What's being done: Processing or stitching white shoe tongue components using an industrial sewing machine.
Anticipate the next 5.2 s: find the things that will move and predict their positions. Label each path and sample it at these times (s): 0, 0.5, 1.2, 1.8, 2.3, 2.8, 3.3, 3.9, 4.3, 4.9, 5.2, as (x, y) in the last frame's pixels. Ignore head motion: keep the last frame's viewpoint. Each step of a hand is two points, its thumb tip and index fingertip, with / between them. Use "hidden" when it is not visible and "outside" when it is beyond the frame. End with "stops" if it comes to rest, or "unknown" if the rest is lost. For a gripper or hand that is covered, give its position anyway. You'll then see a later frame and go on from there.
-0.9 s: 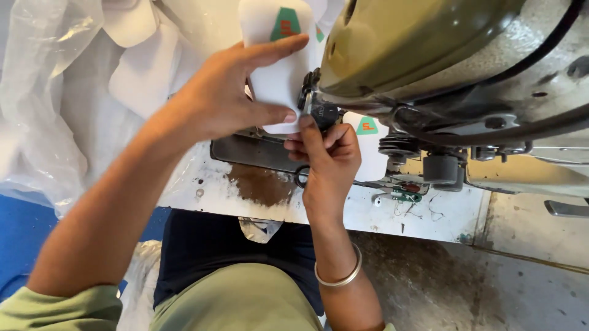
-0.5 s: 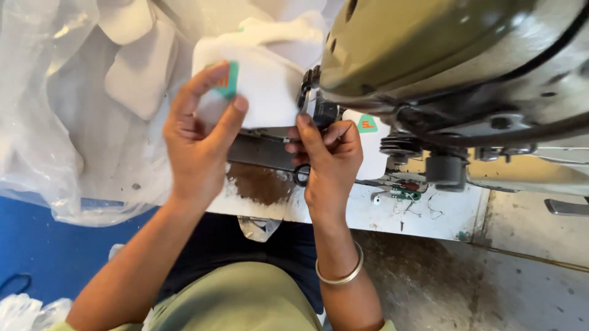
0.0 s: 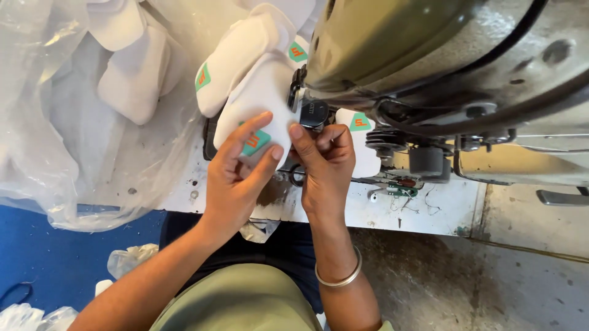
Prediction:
white shoe tongue with green logo: (259, 110) (273, 85) (242, 37) stops
white shoe tongue with green logo: (133, 77) (133, 77) (168, 206) (233, 216) (257, 145) (262, 119) (274, 106) (243, 79) (235, 101) (240, 121) (250, 90)
dark metal sewing machine lever: (561, 198) (538, 209) (558, 215) (558, 215) (558, 215) (553, 210) (558, 213) (558, 213) (558, 213) (558, 213) (535, 206)
left hand: (276, 155)/(268, 120) (273, 108)/(274, 81) (147, 198)/(159, 162) (245, 241)/(255, 215) (292, 188)/(274, 126) (276, 166)/(277, 97) (270, 151)/(291, 83) (271, 129)/(264, 62) (230, 126)/(213, 92) (267, 158)/(260, 123) (259, 123)/(264, 92)
right hand: (299, 130)/(322, 143) (494, 183)/(506, 193) (232, 218)/(245, 188) (273, 220)/(271, 199) (295, 145)/(313, 141) (485, 176)/(515, 185) (310, 141)/(326, 154) (296, 126)/(315, 146) (292, 128)/(316, 147) (296, 139)/(312, 140) (502, 174)/(525, 196)

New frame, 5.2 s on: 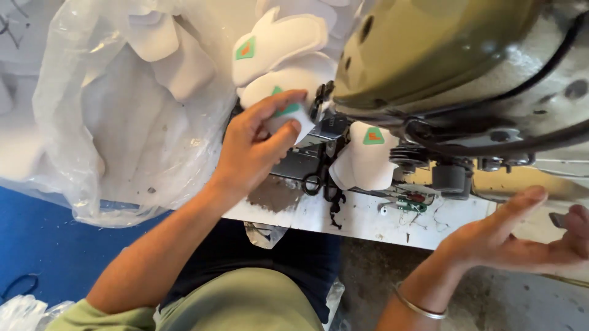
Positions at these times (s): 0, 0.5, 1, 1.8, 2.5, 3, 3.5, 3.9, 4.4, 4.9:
white shoe tongue with green logo: (184, 67) (189, 69) (241, 175) (287, 165) (290, 118) (298, 100) (265, 104) (273, 141) (286, 108) (302, 93)
dark metal sewing machine lever: (569, 222) (576, 227) (576, 227) (576, 227) (575, 218) outside outside outside outside (567, 231)
left hand: (297, 125)/(302, 96) (193, 104)/(168, 60) (195, 173)/(202, 141) (315, 214)/(312, 158) (308, 173)/(316, 109) (300, 141)/(322, 84) (307, 148)/(294, 97) (288, 171)/(283, 144) (310, 148)/(303, 109) (316, 118)/(314, 84)
right hand: (534, 188)/(556, 211) (488, 198)/(501, 203) (275, 202)/(279, 175) (323, 172)/(325, 156) (507, 187)/(531, 202) (329, 137)/(349, 153) (329, 137)/(347, 154) (333, 137)/(347, 155) (334, 146)/(354, 157) (513, 200)/(538, 219)

